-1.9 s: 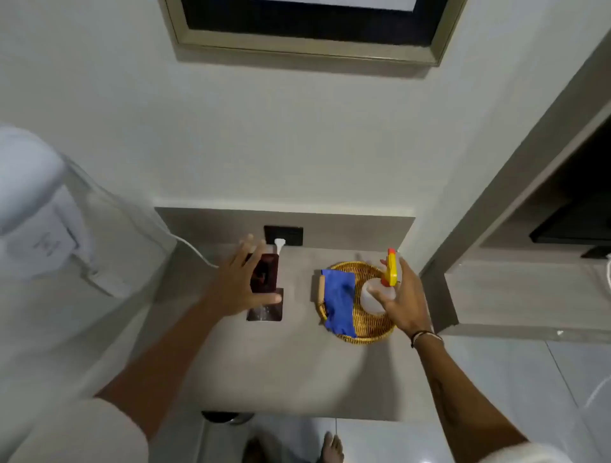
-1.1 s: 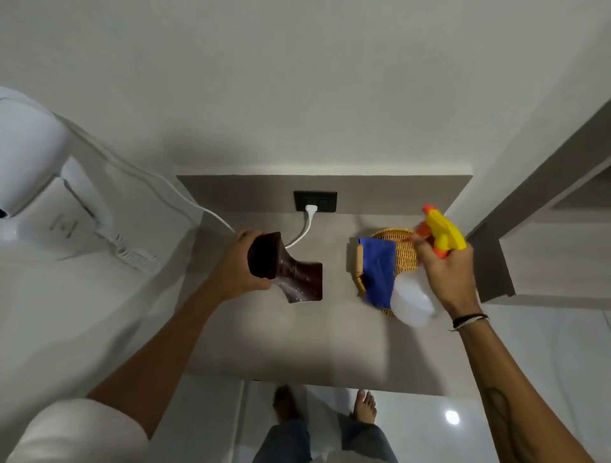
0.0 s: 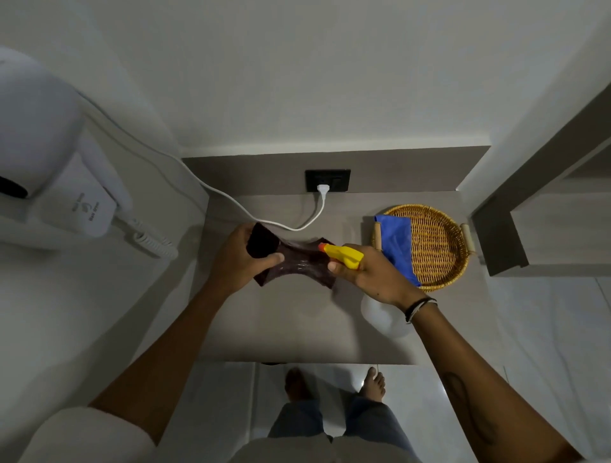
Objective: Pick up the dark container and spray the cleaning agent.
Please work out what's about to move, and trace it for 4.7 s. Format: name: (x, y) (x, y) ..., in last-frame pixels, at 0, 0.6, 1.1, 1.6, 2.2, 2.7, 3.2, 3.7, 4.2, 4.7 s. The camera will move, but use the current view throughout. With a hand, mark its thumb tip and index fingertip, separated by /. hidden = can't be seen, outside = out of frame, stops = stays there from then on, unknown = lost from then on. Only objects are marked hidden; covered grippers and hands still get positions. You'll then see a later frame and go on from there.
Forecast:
dark red vase: (293, 260) (300, 258) (300, 256) (303, 249) (301, 261) (300, 258) (294, 259) (316, 264) (300, 258) (295, 257)
spray bottle with yellow trigger: (369, 291) (374, 291) (367, 294) (379, 294) (379, 291) (381, 296) (365, 298) (386, 294) (371, 296) (374, 294)
left hand: (282, 259)/(264, 233) (287, 227)/(280, 223) (308, 255)/(276, 221) (299, 254)/(273, 233) (290, 232)/(270, 218) (289, 276)/(278, 236) (289, 248)/(272, 237) (331, 282)/(294, 225) (300, 240)/(274, 237) (293, 239)/(269, 237)
right hand: (330, 263)/(323, 244) (334, 265)/(325, 249) (329, 269)/(327, 260) (343, 268)/(344, 268) (346, 271)/(346, 267) (347, 276)/(355, 278) (331, 275)/(334, 267) (352, 275)/(359, 275) (340, 277)/(343, 274) (338, 279)/(347, 276)

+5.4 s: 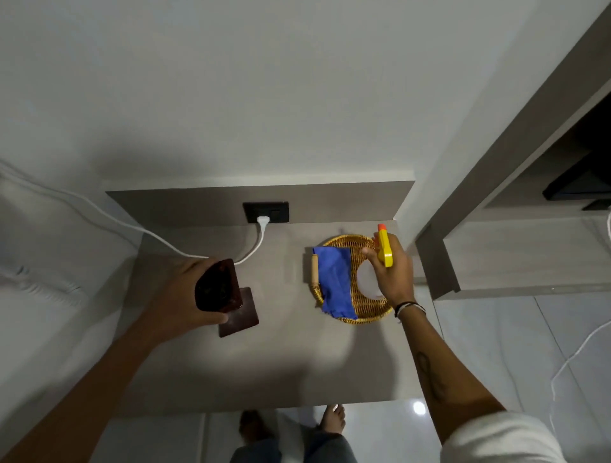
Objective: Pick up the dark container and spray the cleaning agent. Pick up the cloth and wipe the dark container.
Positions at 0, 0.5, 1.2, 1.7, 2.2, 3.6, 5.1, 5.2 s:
dark red vase: (229, 297) (231, 296) (234, 292) (219, 301) (211, 313) (208, 315) (245, 306) (226, 307)
blue cloth: (335, 281) (335, 281) (335, 281) (327, 270) (278, 335) (261, 291) (219, 290) (266, 292)
left hand: (229, 322)/(221, 263) (229, 321)/(227, 265) (252, 313)/(228, 256) (207, 327)/(190, 271) (194, 341)/(179, 287) (201, 342)/(192, 288) (214, 333)/(208, 294) (215, 333)/(207, 289)
right hand: (364, 246)/(376, 234) (359, 303)/(367, 302) (328, 282)/(331, 253) (336, 287)/(339, 261) (283, 343)/(290, 317) (265, 332)/(261, 297) (229, 337)/(226, 295) (268, 331)/(270, 294)

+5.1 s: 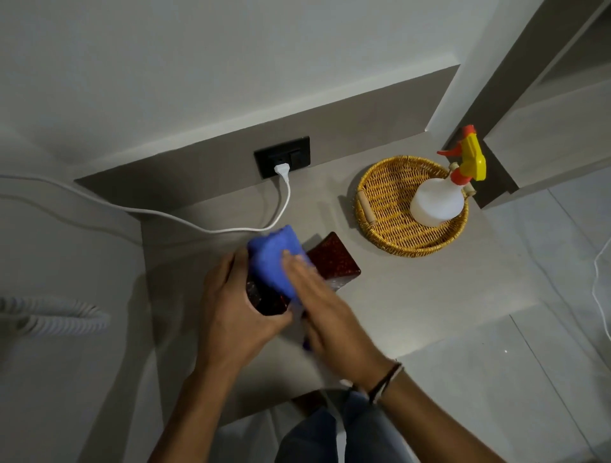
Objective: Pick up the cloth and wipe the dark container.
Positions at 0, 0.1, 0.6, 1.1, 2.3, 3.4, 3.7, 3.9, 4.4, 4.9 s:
dark red vase: (313, 267) (292, 275) (284, 272) (294, 281) (281, 281) (281, 279) (279, 283) (270, 283) (276, 269) (283, 269)
blue cloth: (277, 258) (326, 246) (298, 255) (364, 281) (321, 248) (346, 274) (341, 262) (307, 242) (314, 247) (335, 270)
left hand: (288, 309)/(263, 266) (292, 309)/(260, 261) (294, 302)/(264, 248) (280, 277)/(251, 265) (274, 318)/(247, 269) (275, 280)/(241, 262) (280, 315)/(249, 263) (263, 319)/(239, 280) (272, 302)/(253, 256) (277, 299)/(254, 247)
right hand: (311, 308)/(290, 260) (344, 289)/(334, 246) (326, 302)/(305, 251) (368, 285)/(352, 250) (344, 293)/(332, 247) (358, 280)/(345, 239) (351, 265)/(331, 235) (327, 287)/(316, 241) (330, 302)/(318, 250) (359, 280)/(330, 247)

